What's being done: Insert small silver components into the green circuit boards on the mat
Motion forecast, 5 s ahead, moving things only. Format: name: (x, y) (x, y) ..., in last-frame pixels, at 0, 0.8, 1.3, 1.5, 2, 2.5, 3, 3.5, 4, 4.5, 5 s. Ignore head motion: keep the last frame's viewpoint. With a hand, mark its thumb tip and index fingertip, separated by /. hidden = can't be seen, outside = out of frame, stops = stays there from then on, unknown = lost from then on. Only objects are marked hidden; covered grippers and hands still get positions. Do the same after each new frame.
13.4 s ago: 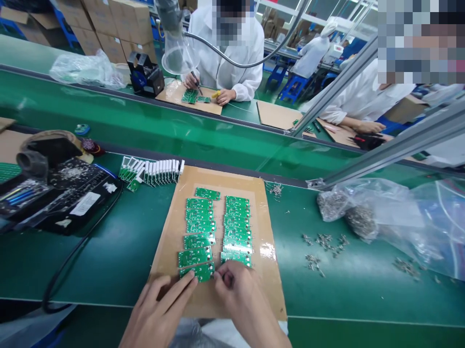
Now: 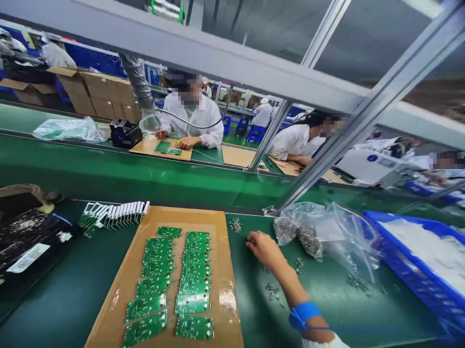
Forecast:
small silver component: hidden (248, 245) (240, 251) (212, 256) (211, 241) (211, 234) (211, 233) (212, 233) (212, 235) hidden hidden
small silver component: hidden hidden hidden hidden hidden hidden hidden hidden hidden (259, 250) (229, 245)
right hand: (251, 243)/(248, 241) (250, 244)/(246, 242) (242, 251)/(239, 253) (220, 257)/(215, 259) (210, 240)/(210, 247) (216, 234)/(218, 241) (213, 234)/(220, 237) (213, 234)/(220, 237) (212, 234)/(218, 240) (259, 248)/(254, 247) (229, 244)/(229, 249)

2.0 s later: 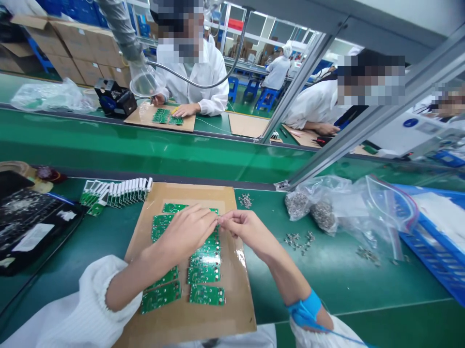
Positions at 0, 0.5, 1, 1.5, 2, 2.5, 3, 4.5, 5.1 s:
small silver component: (219, 220) (218, 211) (218, 210) (218, 210) (218, 212) hidden hidden hidden hidden
small silver component: hidden hidden hidden hidden hidden (269, 225) (238, 222) (219, 219) (218, 220)
left hand: (215, 222)/(213, 228) (188, 215)/(201, 212) (187, 217)/(200, 212) (186, 219)/(200, 212) (183, 220)/(200, 212) (178, 223)/(200, 211) (205, 228)/(210, 224) (185, 227)/(201, 221) (182, 229)/(200, 221)
right hand: (218, 220)/(218, 226) (223, 211)/(225, 218) (219, 210)/(228, 214) (220, 210)/(228, 214) (219, 211)/(226, 216) (269, 224)/(263, 222) (238, 222)/(238, 226) (224, 222)/(222, 227) (224, 222)/(227, 227)

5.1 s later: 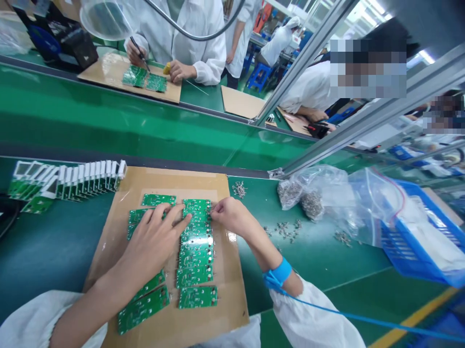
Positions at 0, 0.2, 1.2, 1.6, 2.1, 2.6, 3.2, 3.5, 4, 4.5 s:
small silver component: hidden hidden (199, 229) (211, 226) (209, 225) (209, 223) (209, 224) (210, 224) hidden hidden
small pile of silver components: (239, 189) (239, 189) (239, 189) (239, 189) (239, 189) (239, 189) (239, 189) (239, 189) (240, 190) (252, 199)
left hand: (167, 227)/(189, 215) (165, 226)/(189, 215) (196, 228)/(196, 236) (183, 233)/(193, 235) (169, 234)/(185, 232) (168, 235)/(185, 229) stops
right hand: (217, 216)/(221, 223) (219, 208)/(224, 216) (201, 226)/(200, 234) (215, 229)/(212, 236) (214, 226)/(212, 233) (212, 225)/(213, 230) (213, 224)/(213, 231) (216, 227)/(215, 233) (242, 195)/(238, 186) (256, 193)/(252, 191)

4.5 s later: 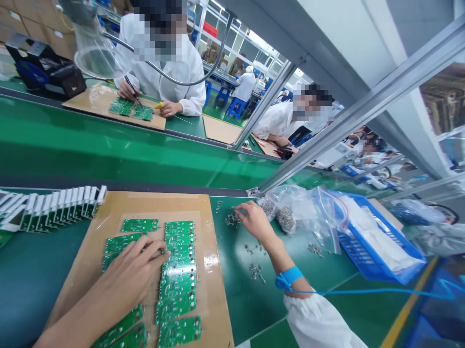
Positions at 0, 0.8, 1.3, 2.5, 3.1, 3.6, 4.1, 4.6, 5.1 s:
small silver component: hidden (214, 244) (198, 259) (195, 260) (195, 259) (193, 258) (196, 261) (195, 262) (205, 258)
left hand: (148, 267)/(169, 256) (148, 264)/(170, 257) (151, 264)/(170, 258) (152, 265)/(168, 260) (150, 287)/(169, 281) (167, 285)/(180, 273) (165, 288)/(185, 268) (149, 293)/(173, 273) (165, 291)/(183, 272)
right hand: (237, 212)/(234, 211) (216, 247)/(213, 249) (202, 260)/(199, 265) (197, 258)/(197, 268) (198, 258)/(198, 268) (196, 255)/(196, 265) (200, 263)/(197, 267) (202, 267)/(194, 267) (206, 260)/(205, 267)

